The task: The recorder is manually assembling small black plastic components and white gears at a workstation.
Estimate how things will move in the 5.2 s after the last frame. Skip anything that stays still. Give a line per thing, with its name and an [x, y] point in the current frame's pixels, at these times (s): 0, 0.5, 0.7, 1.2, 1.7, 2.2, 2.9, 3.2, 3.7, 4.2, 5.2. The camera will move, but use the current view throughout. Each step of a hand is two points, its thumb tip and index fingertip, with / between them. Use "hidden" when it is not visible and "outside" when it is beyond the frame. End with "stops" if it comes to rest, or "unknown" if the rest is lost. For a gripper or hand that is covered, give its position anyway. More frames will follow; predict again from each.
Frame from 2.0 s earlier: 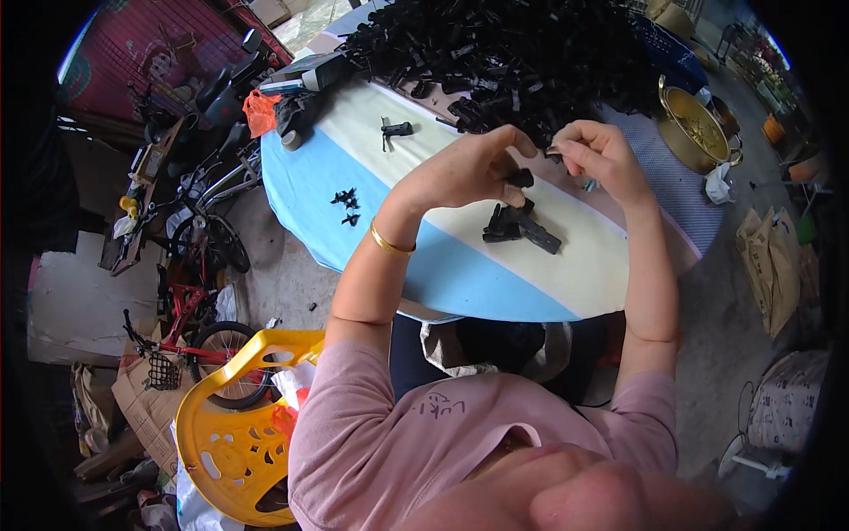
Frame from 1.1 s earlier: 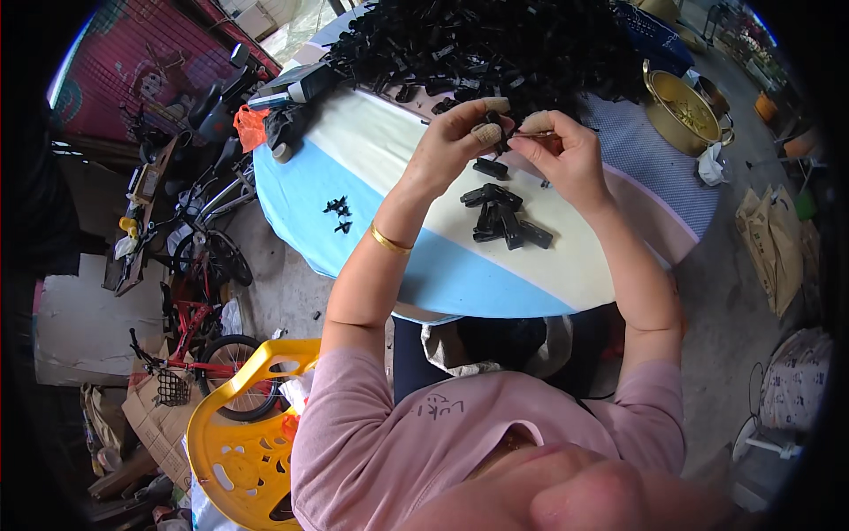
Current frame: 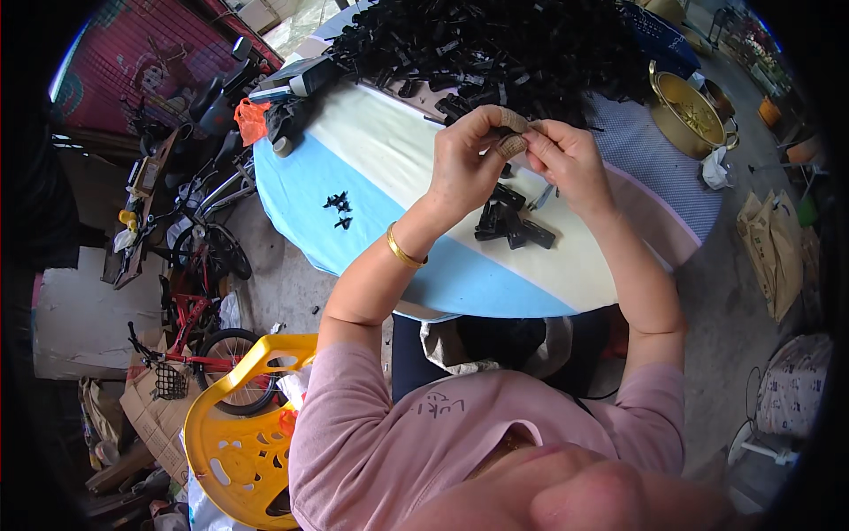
slim metal tool with blue handle: [545, 191] [556, 184] [563, 175] [556, 172] [563, 172] [569, 172] [552, 171] [546, 181] [554, 181] [556, 180] [552, 173]
black plastic clip: [505, 134] [504, 158] [506, 172] [513, 166] [507, 127] hidden hidden hidden hidden hidden hidden
black plastic clip: hidden hidden hidden hidden hidden [505, 130] [520, 124] [519, 126] [517, 123] [522, 125] [521, 133]
left hand: [522, 143]/[524, 124] [532, 182]/[531, 101] [509, 211]/[540, 122] [529, 170]/[522, 156] [522, 142]/[518, 113] [519, 142]/[514, 117] [525, 148]/[514, 111] [530, 152]/[524, 105] [523, 137]/[523, 105] [521, 141]/[523, 106] [527, 155]/[525, 99]
right hand: [529, 136]/[519, 143] [539, 143]/[541, 131] [561, 140]/[556, 129] [538, 152]/[532, 141] [537, 134]/[533, 134] [548, 123]/[543, 123] [536, 130]/[536, 124] [522, 148]/[532, 138] [543, 129]/[532, 130] [541, 138]/[531, 138] [534, 136]/[536, 121]

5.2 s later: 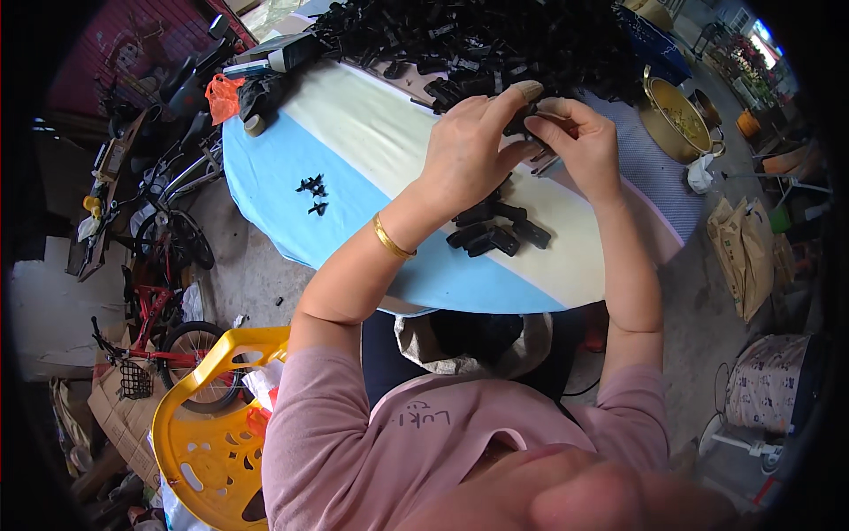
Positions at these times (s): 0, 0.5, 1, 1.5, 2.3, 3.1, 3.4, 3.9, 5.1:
slim metal tool with blue handle: [547, 163] [543, 178] [549, 179] [551, 183] [559, 152] [548, 162] [545, 167] [545, 174] [555, 177]
black plastic clip: [520, 119] [535, 142] [508, 114] [511, 123] [510, 211] stops
left hand: [523, 144]/[530, 85] [526, 154]/[525, 144] [523, 129]/[523, 100] [522, 134]/[517, 111] [515, 136]/[503, 69] [520, 126]/[512, 96] [522, 128]/[516, 103] [514, 114]/[507, 91] [525, 135]/[524, 102]
right hand: [530, 125]/[533, 109] [547, 143]/[535, 126] [539, 124]/[533, 127] [537, 126]/[531, 133] [537, 121]/[541, 135] [540, 117]/[532, 122] [533, 121]/[526, 128] stops

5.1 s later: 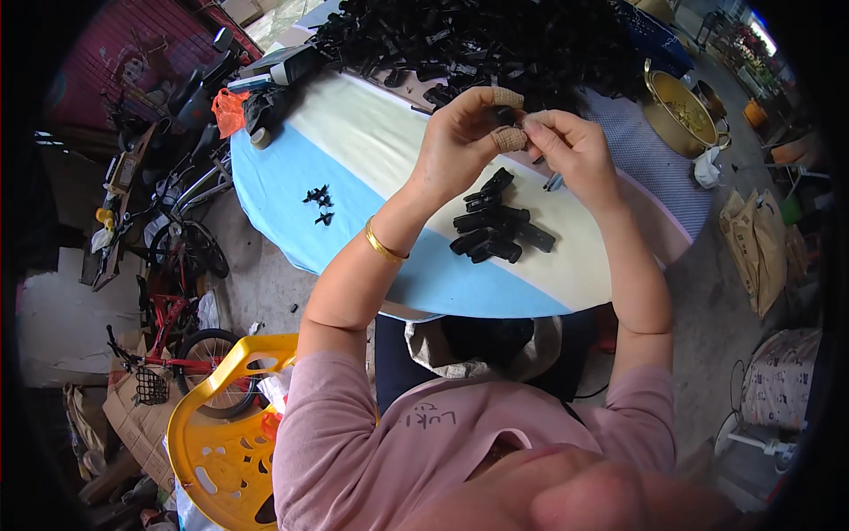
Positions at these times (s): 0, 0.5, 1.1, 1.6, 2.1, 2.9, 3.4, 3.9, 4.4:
slim metal tool with blue handle: [554, 179] [551, 187] [552, 163] [531, 152] [544, 172] [545, 180] [554, 161] [543, 182] [548, 185]
black plastic clip: [504, 115] [507, 130] [498, 279] stops
black plastic clip: hidden hidden [493, 146] [503, 113] [488, 98] [506, 108] [520, 126] [505, 116] [508, 125]
left hand: [522, 138]/[520, 105] [524, 144]/[519, 118] [512, 186]/[514, 155] [508, 128]/[513, 95] [504, 115]/[489, 80] [508, 119]/[504, 93] [519, 128]/[528, 103] [521, 134]/[517, 97] [522, 136]/[518, 115]
right hand: [529, 128]/[520, 127] [529, 131]/[522, 139] [563, 167]/[561, 156] [517, 148]/[513, 134] [545, 118]/[535, 115] [527, 125]/[521, 126] [528, 134]/[534, 122] [531, 125]/[519, 125] [530, 127]/[519, 132]

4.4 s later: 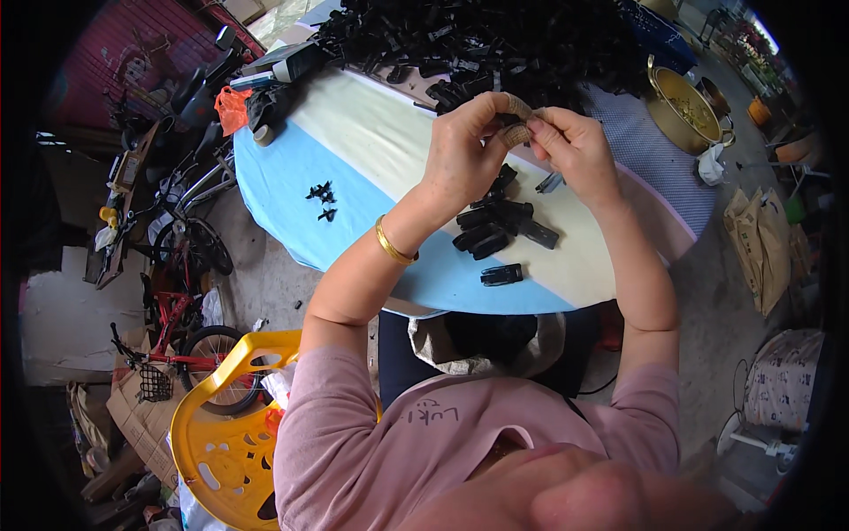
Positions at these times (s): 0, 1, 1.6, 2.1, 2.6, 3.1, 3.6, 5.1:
slim metal tool with blue handle: [550, 181] [541, 177] [541, 177] [542, 189] [560, 167] [567, 161] [558, 166] [514, 156]
black plastic clip: [509, 119] [516, 202] [516, 202] [516, 202] [516, 202] [516, 202] [516, 202] hidden
black plastic clip: hidden [504, 97] [501, 107] [499, 121] [545, 119] [535, 138] [512, 106] [514, 211]
left hand: [524, 130]/[520, 110] [511, 131]/[492, 78] [520, 127]/[514, 96] [522, 131]/[511, 96] [510, 143]/[502, 79] [522, 147]/[535, 131] [515, 123]/[514, 99] [489, 123]/[490, 93]
right hand: [532, 122]/[521, 127] [516, 139]/[510, 130] [532, 120]/[517, 118] [529, 120]/[519, 125] [560, 107]/[551, 98] [555, 129]/[541, 114] [544, 116]/[534, 119] [504, 176]/[516, 169]

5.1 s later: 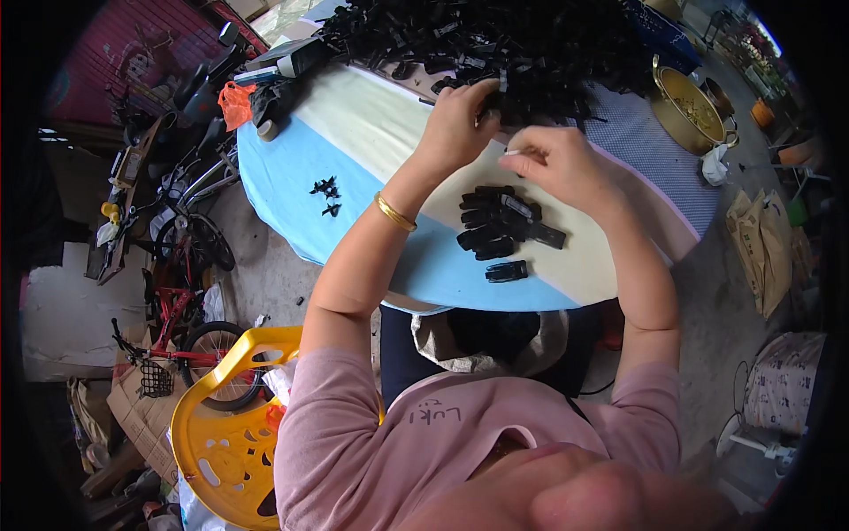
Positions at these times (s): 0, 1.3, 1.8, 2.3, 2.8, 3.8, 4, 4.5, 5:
slim metal tool with blue handle: [520, 153] [563, 178] [547, 122] [561, 171] [552, 180] [543, 121] [545, 133] [551, 169] [550, 168]
black plastic clip: [491, 104] [514, 112] [498, 97] [528, 114] [512, 106] [514, 195] stops
left hand: [495, 120]/[497, 90] [522, 120]/[520, 100] [488, 86]/[504, 70] [542, 137]/[537, 94] [528, 121]/[519, 98] [522, 151]/[515, 102] [531, 147]/[514, 74] [537, 141]/[523, 81] [527, 118]/[519, 87]
right hand: [510, 173]/[522, 166] [538, 117]/[531, 124] [535, 127]/[538, 107] [540, 118]/[543, 113] [540, 118]/[527, 116] [536, 128]/[541, 114] [528, 121]/[526, 115] [530, 116]/[525, 118] [542, 110]/[529, 105]

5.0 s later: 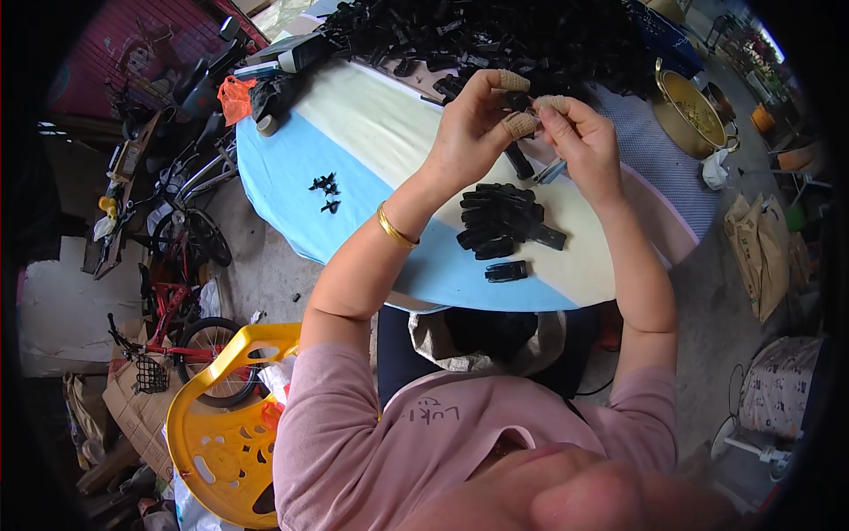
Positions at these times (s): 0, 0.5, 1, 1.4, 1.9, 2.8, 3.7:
black plastic clip: [516, 101] [514, 110] [543, 137] [539, 149] [525, 105] [524, 187] [524, 185]
black plastic clip: hidden hidden hidden hidden hidden [511, 133] [517, 101]
left hand: [529, 118]/[522, 87] [528, 124]/[520, 92] [516, 187]/[535, 90] [535, 155]/[536, 137] [530, 122]/[528, 98] [529, 201]/[541, 175] [529, 121]/[521, 71]
right hand: [545, 110]/[531, 105] [539, 114]/[527, 117] [553, 130]/[548, 115] [551, 139]/[541, 122] [549, 115]/[542, 120] [538, 141]/[537, 129] [547, 112]/[539, 115]

